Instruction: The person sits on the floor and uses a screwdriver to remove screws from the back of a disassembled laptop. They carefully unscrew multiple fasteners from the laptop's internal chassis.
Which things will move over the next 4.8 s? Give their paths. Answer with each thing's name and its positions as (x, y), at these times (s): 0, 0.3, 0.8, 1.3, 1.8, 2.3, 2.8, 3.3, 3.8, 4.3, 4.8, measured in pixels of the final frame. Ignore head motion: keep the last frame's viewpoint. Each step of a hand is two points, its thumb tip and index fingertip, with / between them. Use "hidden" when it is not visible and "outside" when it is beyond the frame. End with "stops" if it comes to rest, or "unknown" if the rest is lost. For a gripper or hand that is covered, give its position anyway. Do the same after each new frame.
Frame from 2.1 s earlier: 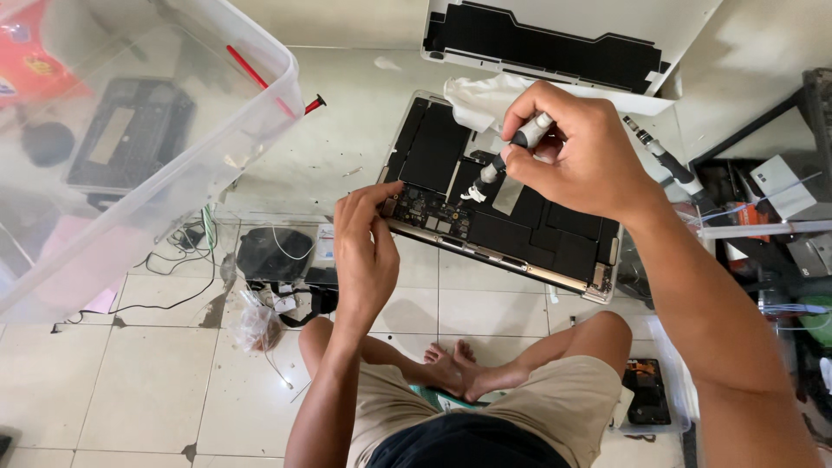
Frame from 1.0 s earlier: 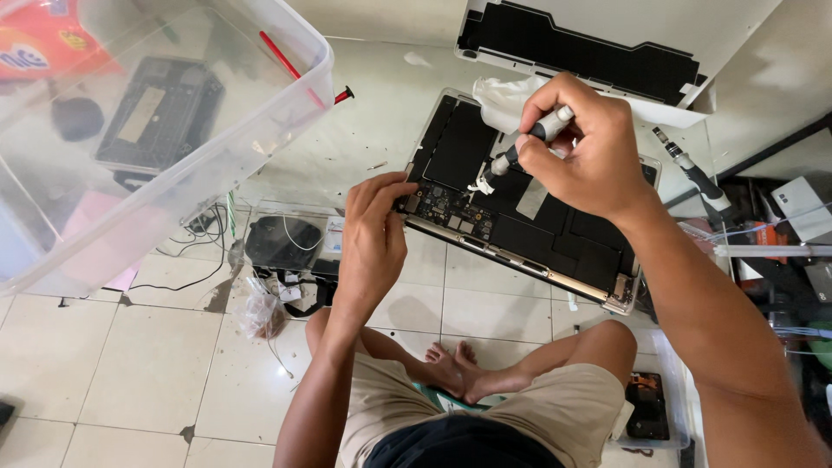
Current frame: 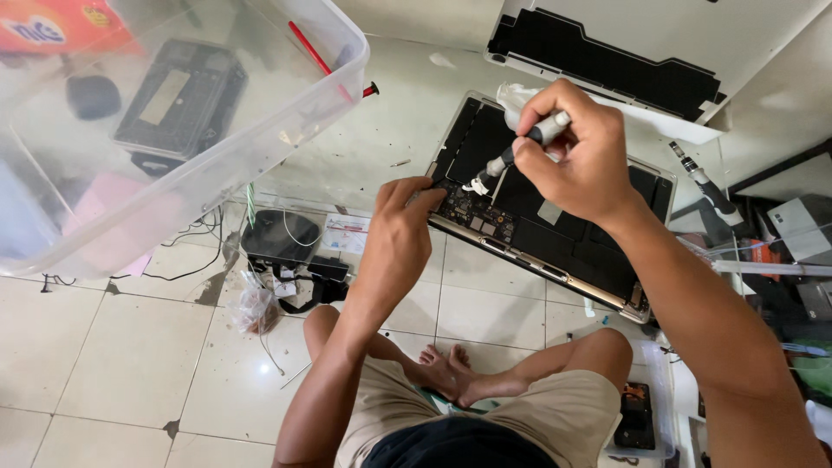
black and silver precision screwdriver with white tape: (517, 152) (513, 165) (510, 160) (512, 160) (532, 147) (532, 150) (531, 148) (520, 157) (512, 161) (511, 165) (506, 166)
left hand: (413, 207)/(442, 190) (411, 209)/(440, 199) (423, 211)/(437, 211) (422, 214)/(448, 201) (424, 224)/(448, 199) (419, 222)/(442, 204) (428, 170)/(457, 177) (431, 162)/(446, 165) (433, 160)/(445, 182) (435, 164)/(446, 183) (436, 168)/(446, 185)
right hand: (520, 137)/(528, 138) (519, 149)/(519, 149) (518, 147)/(520, 148) (523, 144)/(525, 145) (540, 129)/(545, 131) (543, 132)/(546, 133) (541, 132)/(546, 134) (530, 142)/(533, 142) (525, 145)/(526, 146) (522, 150)/(524, 152) (512, 150)/(516, 151)

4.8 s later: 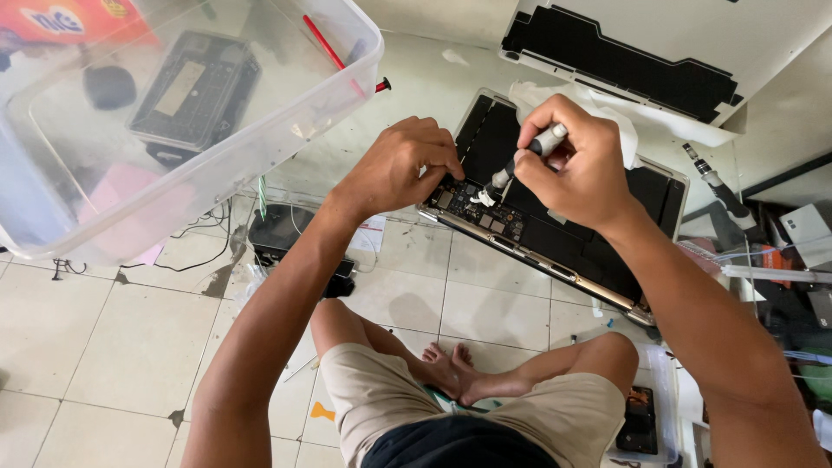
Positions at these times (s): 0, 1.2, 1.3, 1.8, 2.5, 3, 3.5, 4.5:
black and silver precision screwdriver with white tape: (517, 164) (488, 168) (486, 169) (486, 168) (484, 169) (486, 170) (553, 122) (532, 170)
left hand: (447, 164)/(456, 181) (432, 149)/(454, 165) (431, 148)/(451, 165) (434, 154)/(452, 167) (437, 155)/(447, 167) (435, 154)/(452, 170) (433, 156)/(455, 168) (443, 163)/(448, 178)
right hand: (524, 148)/(527, 148) (487, 179)/(495, 155) (460, 173)/(512, 151) (461, 186)/(497, 153) (452, 180)/(501, 151) (484, 185)/(498, 166) (562, 130)/(568, 112) (547, 177)/(541, 160)

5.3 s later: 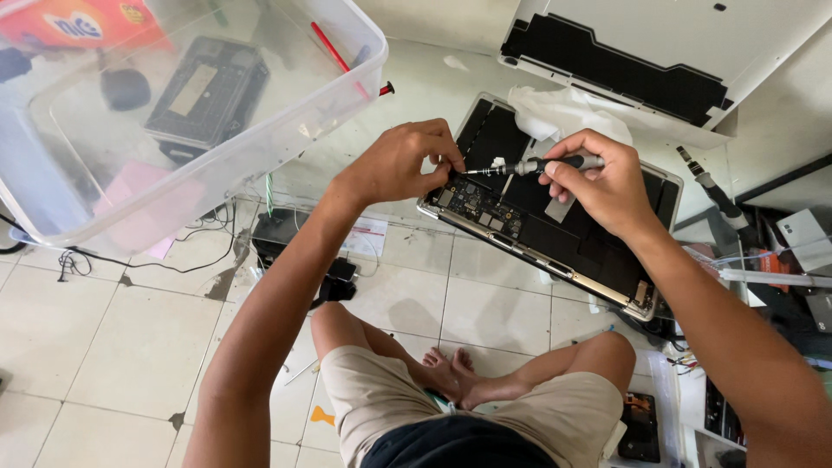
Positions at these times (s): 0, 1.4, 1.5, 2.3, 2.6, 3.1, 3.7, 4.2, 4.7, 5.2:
black and silver precision screwdriver with white tape: (537, 165) (500, 183) (506, 176) (508, 174) (522, 166) (518, 176) stops
left hand: (447, 169)/(456, 171) (444, 173)/(458, 174) (444, 175)/(460, 177) (446, 186)/(455, 185) (442, 181)/(453, 176) (441, 189)/(453, 173) (436, 196)/(450, 173) stops
right hand: (549, 168)/(548, 157) (507, 201)/(490, 193) (505, 194)/(486, 192) (498, 192)/(480, 197) (521, 164)/(509, 172) (516, 181)/(518, 169) (512, 184)/(513, 173) stops

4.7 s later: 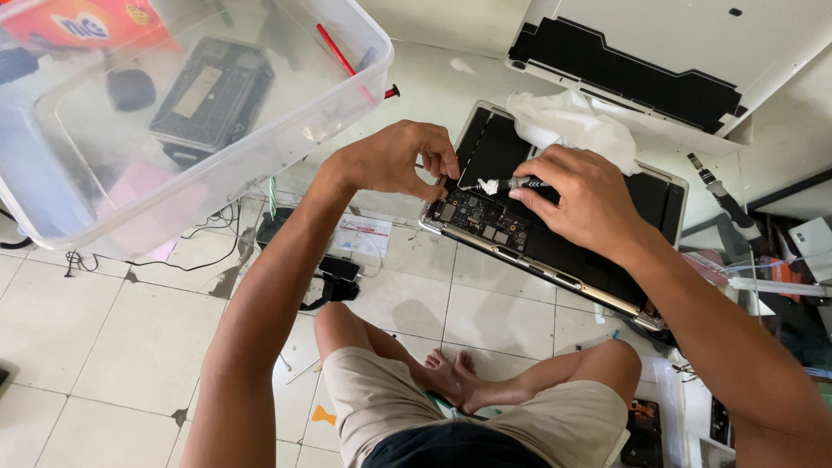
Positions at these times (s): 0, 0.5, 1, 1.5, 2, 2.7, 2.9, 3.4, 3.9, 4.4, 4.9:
left hand: (441, 200)/(453, 178) (441, 200)/(454, 177) (443, 199)/(455, 177) (457, 190)/(462, 184) (460, 191)/(458, 186) (462, 186)/(460, 180) (463, 184)/(461, 179) (457, 181)/(460, 177) (462, 183)/(460, 179) stops
right hand: (519, 189)/(520, 176) (518, 190)/(518, 177) (518, 185)/(518, 176) (518, 177)/(518, 176) (519, 183)/(520, 179) (521, 177)/(523, 177) (520, 175)/(523, 176) (520, 177)/(524, 171) (520, 182)/(523, 174) (524, 177)/(525, 172) (533, 178)/(535, 166)

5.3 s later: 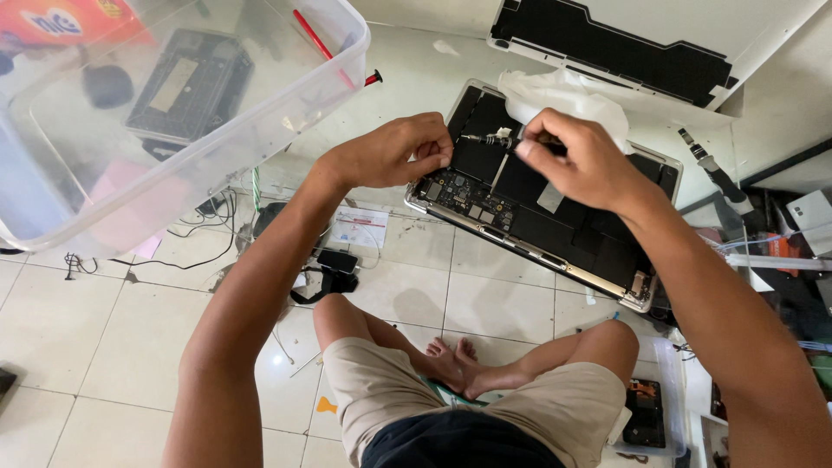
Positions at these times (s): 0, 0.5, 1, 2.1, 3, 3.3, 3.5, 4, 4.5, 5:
black and silver precision screwdriver with white tape: (521, 138) (497, 177) (487, 169) (511, 141) (498, 169) stops
left hand: (444, 162)/(439, 161) (444, 168)/(442, 163) (441, 168)/(441, 162) (436, 170)/(445, 161) (431, 168)/(443, 164) (429, 169)/(444, 164) (429, 168)/(443, 164) (439, 169)/(449, 162) (444, 164)/(448, 162) (445, 160)/(442, 165)
right hand: (522, 149)/(526, 151) (497, 181)/(473, 171) (479, 176)/(464, 174) (515, 138)/(517, 143) (497, 175)/(501, 163) (499, 180)/(504, 168) (500, 182)/(508, 176) (506, 178)/(513, 178) (503, 182)/(511, 173) (505, 178)/(513, 169)

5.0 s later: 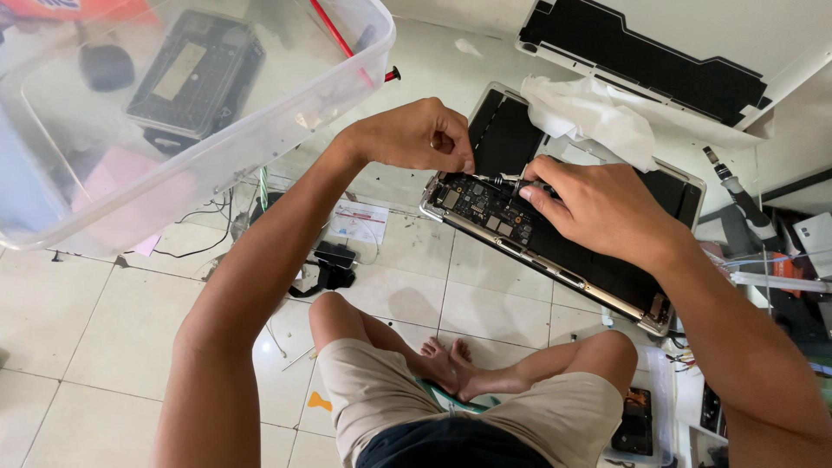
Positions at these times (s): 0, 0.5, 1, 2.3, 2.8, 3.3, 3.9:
black and silver precision screwdriver with white tape: (524, 185) (528, 164) (545, 143) (573, 304) (575, 217) (526, 227) (525, 226)
opened laptop with exposed battery and logic board: (562, 208) (562, 208) (562, 208) (575, 209) (580, 218) stops
left hand: (468, 170)/(464, 174) (462, 179)/(466, 174) (471, 141)/(475, 134) (500, 170)/(497, 132) (491, 206)/(514, 163) (479, 234)/(522, 167) (479, 238)/(518, 165)
right hand: (529, 192)/(536, 182) (518, 181)/(524, 174) (536, 156)/(548, 164) (565, 283)/(562, 279) (554, 243)/(554, 219) (512, 236)/(491, 229) (510, 235)/(495, 222)

